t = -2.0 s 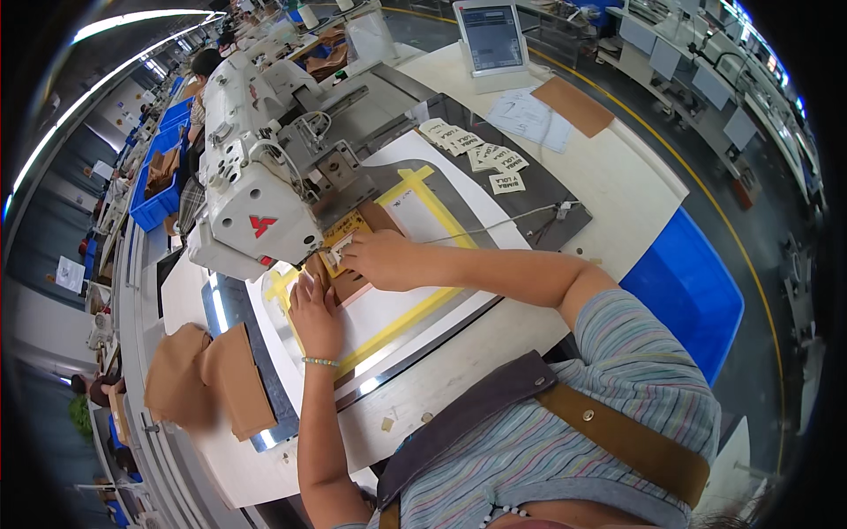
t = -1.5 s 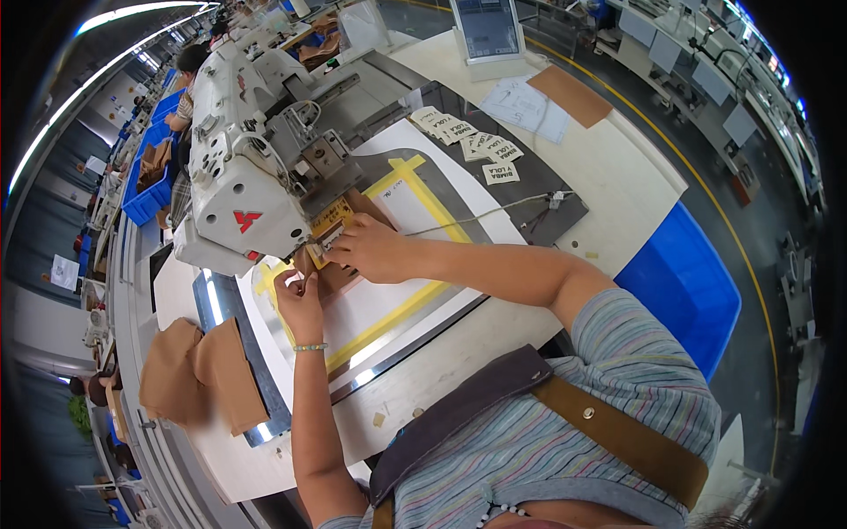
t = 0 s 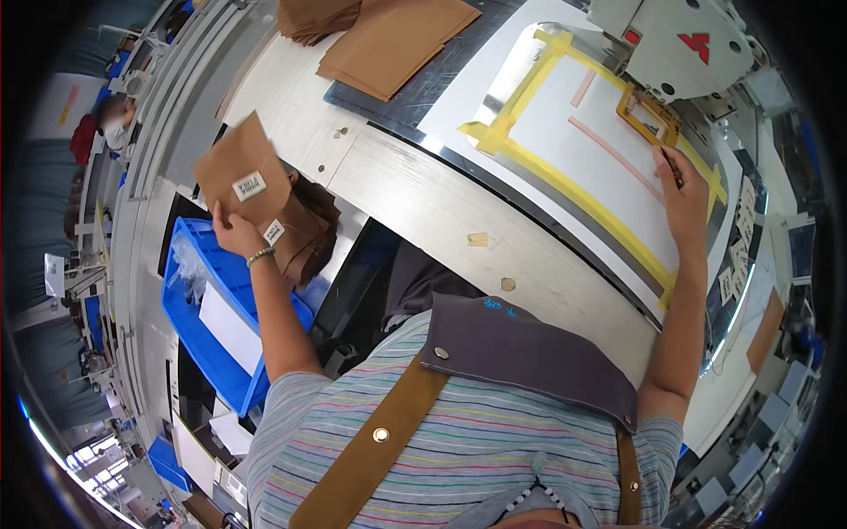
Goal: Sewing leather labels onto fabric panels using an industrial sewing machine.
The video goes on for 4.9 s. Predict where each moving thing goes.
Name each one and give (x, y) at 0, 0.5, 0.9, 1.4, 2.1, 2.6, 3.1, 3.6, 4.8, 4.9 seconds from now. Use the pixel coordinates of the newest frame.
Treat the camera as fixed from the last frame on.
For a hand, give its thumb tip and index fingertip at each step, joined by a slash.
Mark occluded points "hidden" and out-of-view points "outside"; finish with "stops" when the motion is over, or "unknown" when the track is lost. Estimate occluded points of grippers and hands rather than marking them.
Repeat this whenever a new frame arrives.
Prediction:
brown fabric panel with sewn label: (245, 176) (303, 209) (303, 209) (303, 209) (303, 209) hidden hidden hidden hidden hidden
brown fabric panel: (397, 40) (397, 40) (398, 32) (408, 48) (510, 51) (494, 66) (552, 72) (617, 129) (629, 140) (626, 138)
black thread snips: (672, 168) (655, 170) (654, 170) (649, 171) (599, 165) (548, 147) (576, 140) (636, 193) (638, 234) (638, 232)
left hand: (231, 214)/(218, 201) (271, 158)/(250, 149) (399, 77)/(399, 66) (434, 79)/(437, 79) (568, 80)/(575, 74) (428, 59)/(427, 35) (495, 119)/(514, 105) (559, 111)/(582, 108) (558, 135)/(589, 117) (554, 134)/(582, 118)
right hand: (656, 155)/(657, 152) (640, 160)/(643, 155) (640, 162)/(643, 157) (635, 163)/(639, 157) (603, 161)/(594, 131) (574, 144)/(572, 139) (599, 144)/(599, 136) (653, 207)/(653, 194) (651, 225)/(653, 194) (647, 226)/(649, 195)

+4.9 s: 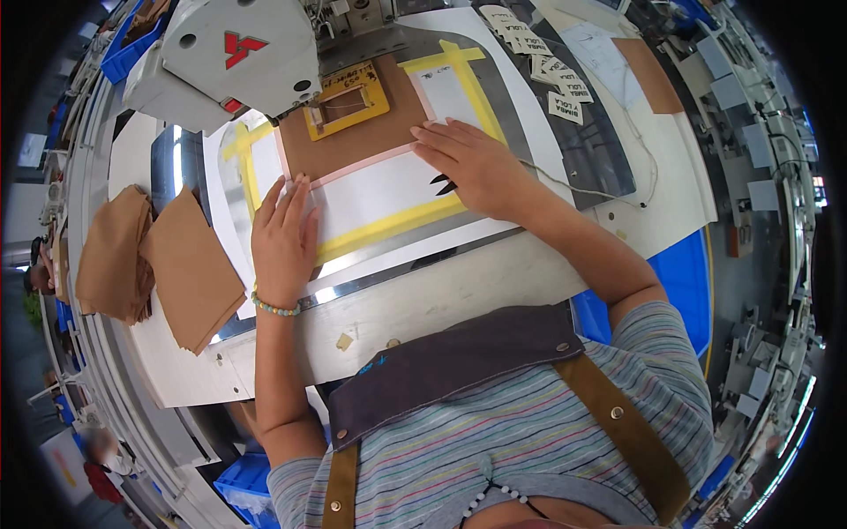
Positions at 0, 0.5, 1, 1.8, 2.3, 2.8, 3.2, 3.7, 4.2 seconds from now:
white printed brand label: (565, 108) (565, 108) (564, 107) (328, 110) (326, 111) (339, 110) (334, 114) (334, 115) (336, 107)
black thread snips: (445, 184) (438, 187) hidden hidden hidden (395, 123) (377, 133) (374, 130) (364, 122)
left hand: (308, 211)/(307, 177) (307, 214)/(304, 187) (308, 213)/(307, 185) (319, 182)/(314, 153) (338, 157)/(334, 129) (341, 154)/(336, 121) (324, 160)/(324, 131) (301, 185)/(300, 161) unknown
right hand: (446, 169)/(419, 148) (447, 171)/(419, 147) (573, 124)/(570, 109) (357, 122)/(349, 117) (358, 120)/(351, 119) (404, 108)/(374, 102) (381, 120)/(355, 113) (383, 116)/(346, 118) (376, 111)/(344, 112)

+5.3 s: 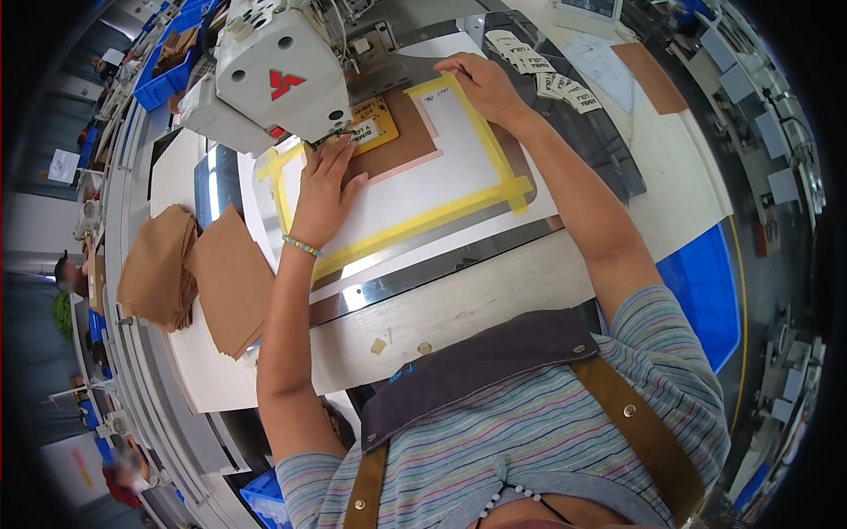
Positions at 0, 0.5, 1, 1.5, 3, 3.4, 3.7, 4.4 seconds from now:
brown fabric panel: (381, 148) (381, 148) (381, 148) (381, 148) (354, 176) (342, 177) (347, 189) (309, 267)
white printed brand label: (363, 131) (363, 131) (363, 131) (363, 131) (364, 160) (363, 173) (363, 183) (293, 260)
black thread snips: hidden (457, 76) (450, 82) (444, 105) (392, 145) (376, 162) (393, 209) hidden
left hand: (360, 176)/(349, 144) (357, 181)/(352, 151) (357, 180)/(353, 153) (343, 164)/(338, 146) (332, 204)/(330, 203) (340, 189)/(346, 181) (324, 211)/(329, 201) (270, 313)/(271, 299)
right hand: (455, 69)/(440, 66) (443, 77)/(432, 74) (442, 82)/(428, 79) (445, 111)/(435, 109) (396, 155)/(385, 137) (391, 179)/(383, 157) (400, 205)/(394, 200) (350, 190)/(353, 185)

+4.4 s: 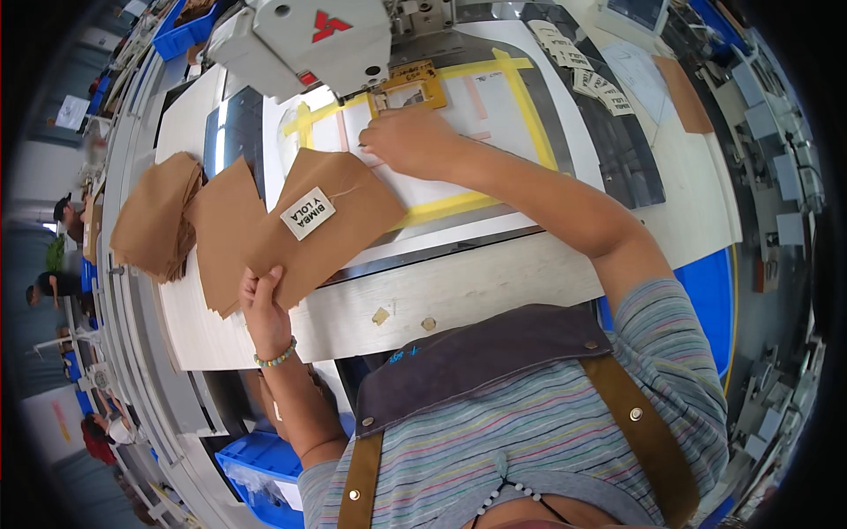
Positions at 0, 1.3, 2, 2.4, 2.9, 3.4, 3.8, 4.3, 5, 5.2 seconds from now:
brown fabric panel: (322, 222) (260, 402) hidden hidden hidden hidden hidden hidden hidden hidden
brown fabric panel: (228, 231) (228, 231) (222, 210) (247, 191) (264, 150) (321, 151) (367, 127) (413, 122) stops
white printed brand label: (307, 213) (260, 413) hidden hidden hidden hidden hidden hidden hidden hidden
black thread snips: hidden (423, 132) (447, 56) (448, 60) (417, 111) (395, 198) (430, 169) (496, 162) (494, 169) (494, 170)
left hand: (270, 268)/(273, 254) (263, 287)/(252, 268) (203, 259)/(209, 259) (275, 190)/(275, 191) (322, 162)/(322, 156) (322, 224)/(320, 213) (324, 183)/(330, 168) (355, 177)/(368, 153) (365, 189)/(366, 156) (361, 188)/(364, 156)
right hand: (373, 151)/(376, 147) (409, 146)/(405, 126) (435, 57)/(431, 61) (428, 65)/(425, 66) (396, 126)/(390, 99) (405, 177)/(402, 176) (442, 151)/(438, 150) (507, 153)/(485, 131) (497, 157)/(474, 132) (496, 159)/(475, 132)

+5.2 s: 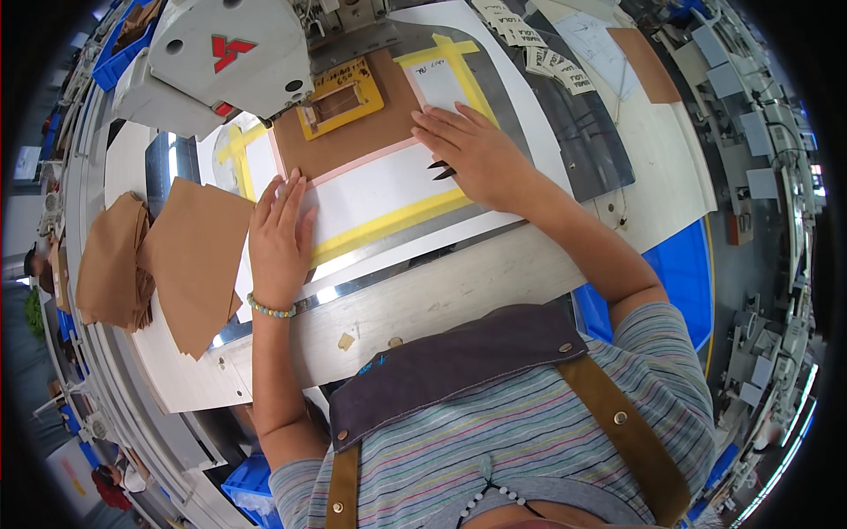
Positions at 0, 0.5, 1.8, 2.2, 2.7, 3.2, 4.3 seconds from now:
white printed brand label: (577, 82) (577, 82) (577, 82) (573, 79) (544, 73) (514, 43) (339, 107)
black thread snips: (443, 169) (452, 169) (441, 170) (511, 114) (578, 68) (551, 39) hidden
left hand: (304, 212)/(301, 177) (306, 214)/(302, 185) (297, 218)/(293, 190) (299, 218)/(295, 188) (300, 217)/(297, 187) (295, 219)/(291, 188) (327, 149)/(326, 121)
right hand: (445, 157)/(417, 131) (452, 161)/(427, 129) (447, 156)/(419, 134) (580, 80)/(580, 73) (561, 70)/(561, 57) (526, 44)/(523, 38) (381, 100)/(364, 104)

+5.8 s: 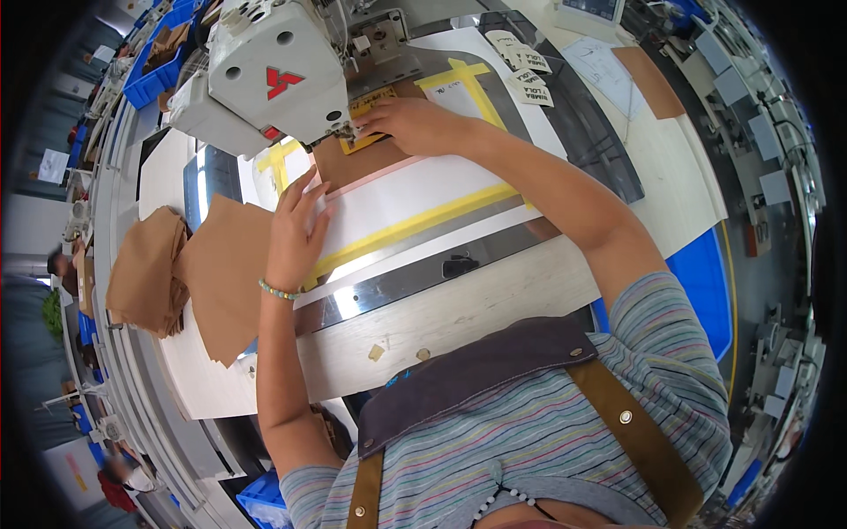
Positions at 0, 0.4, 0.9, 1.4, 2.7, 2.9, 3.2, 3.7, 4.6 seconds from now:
white printed brand label: (363, 131) (340, 140) stops
black thread snips: hidden hidden hidden (492, 68) (485, 76) (480, 76) (466, 82) (358, 12) (450, 18)
left hand: (327, 211)/(326, 186) (327, 202)/(325, 170) (352, 179)/(344, 148) (353, 182)/(347, 155) (266, 133)/(223, 124) (263, 139)/(221, 127) (207, 197)/(176, 189) (288, 76)/(294, 43) (308, 20)/outside
right hand: (394, 132)/(361, 136) (420, 118)/(393, 111) (470, 73)/(454, 66) (472, 66)/(452, 60) (465, 70)/(447, 69) (460, 72)/(442, 70) (449, 77)/(428, 72) (327, 14)/outside (409, 8)/(400, 22)

